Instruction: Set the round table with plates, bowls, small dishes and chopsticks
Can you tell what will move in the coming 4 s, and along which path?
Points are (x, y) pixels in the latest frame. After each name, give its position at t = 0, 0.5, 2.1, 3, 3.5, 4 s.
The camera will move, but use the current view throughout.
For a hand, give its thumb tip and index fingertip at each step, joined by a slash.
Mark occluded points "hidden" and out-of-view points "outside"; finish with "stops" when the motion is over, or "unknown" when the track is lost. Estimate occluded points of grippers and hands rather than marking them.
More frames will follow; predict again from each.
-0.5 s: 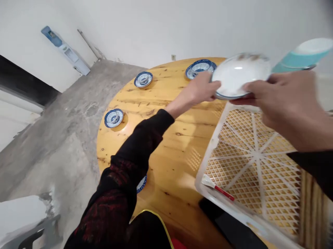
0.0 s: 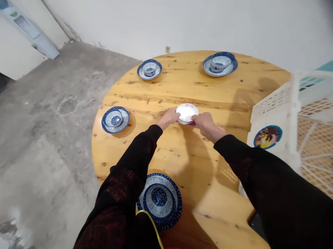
small white dish: (187, 112) (184, 108) (217, 248) (195, 224) (196, 220) (196, 220)
left hand: (180, 118)/(183, 115) (176, 108)/(178, 109) (199, 230)/(196, 229) outside/(153, 248) outside (136, 238)/(140, 229)

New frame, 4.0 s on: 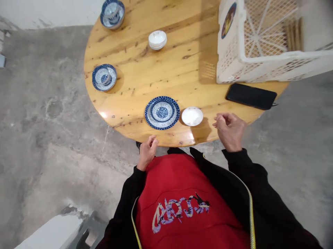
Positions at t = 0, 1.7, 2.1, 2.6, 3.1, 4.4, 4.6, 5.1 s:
small white dish: (157, 39) (162, 48) (147, 52) (134, 50) hidden (119, 99) (118, 97) (117, 98)
left hand: (157, 141)/(158, 138) (157, 43)/(156, 48) (142, 39)/(142, 51) (128, 50)/(130, 53) (141, 49)/(141, 46) (101, 45)/(103, 51) (98, 45)/(101, 51) (93, 58)/(96, 60)
right hand: (220, 119)/(216, 118) (166, 50)/(168, 50) (152, 54)/(155, 56) (139, 54)/(140, 57) unknown

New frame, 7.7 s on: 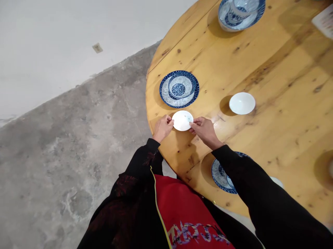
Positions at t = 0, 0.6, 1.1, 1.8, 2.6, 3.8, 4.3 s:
small white dish: (242, 103) (241, 100) (241, 103) (168, 106) (164, 42) (209, 20) (209, 16)
left hand: (172, 121)/(171, 123) (165, 127)/(166, 130) (218, 116)/(217, 118) (158, 106)/(155, 112) (153, 53)/(153, 56) (199, 30)/(198, 34) (200, 28)/(197, 32)
right hand: (189, 124)/(191, 124) (240, 107)/(234, 110) (237, 110)/(241, 109) (169, 113)/(170, 119) (165, 60)/(164, 64) (205, 44)/(204, 40) (202, 42)/(202, 39)

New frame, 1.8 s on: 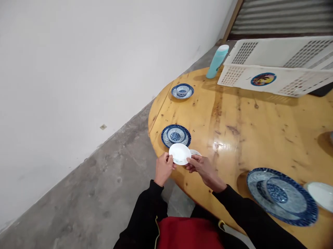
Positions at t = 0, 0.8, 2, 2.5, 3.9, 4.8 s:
small white dish: (180, 154) (159, 121) (175, 103) (174, 102) (175, 102) (175, 98)
left hand: (172, 155)/(172, 161) (153, 124)/(154, 126) (171, 104)/(171, 105) (170, 103)/(170, 105) (171, 104)/(170, 106) (155, 99)/(154, 103)
right hand: (184, 159)/(186, 163) (163, 126)/(163, 128) (178, 108)/(177, 107) (176, 108)/(175, 107) (178, 108)/(176, 107) (173, 110)/(171, 111)

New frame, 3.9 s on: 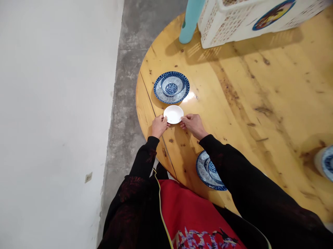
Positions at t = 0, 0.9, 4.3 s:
left hand: (166, 117)/(168, 121) (148, 133)/(147, 134) outside
right hand: (182, 119)/(181, 122) (210, 152)/(208, 155) outside

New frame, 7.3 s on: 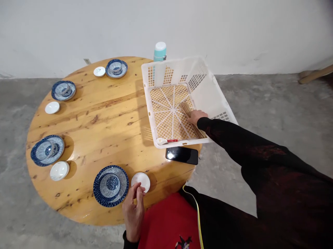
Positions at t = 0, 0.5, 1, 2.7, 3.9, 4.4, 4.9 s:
bundle of wooden chopsticks: (192, 119) (193, 119) (192, 118) (194, 112) (186, 88) (198, 77) (159, 164)
left hand: (140, 188)/(141, 184) (140, 188)/(141, 186) (141, 187)/(142, 185) (140, 186)/(142, 184) (144, 185)/(146, 183) (144, 184)/(145, 180) (175, 184)/(177, 179)
right hand: (188, 119)/(191, 116) (187, 122)/(192, 113) (186, 123)/(191, 115) (186, 107)/(189, 109) (180, 85)/(175, 89) (194, 63)/(187, 78) (143, 156)/(146, 162)

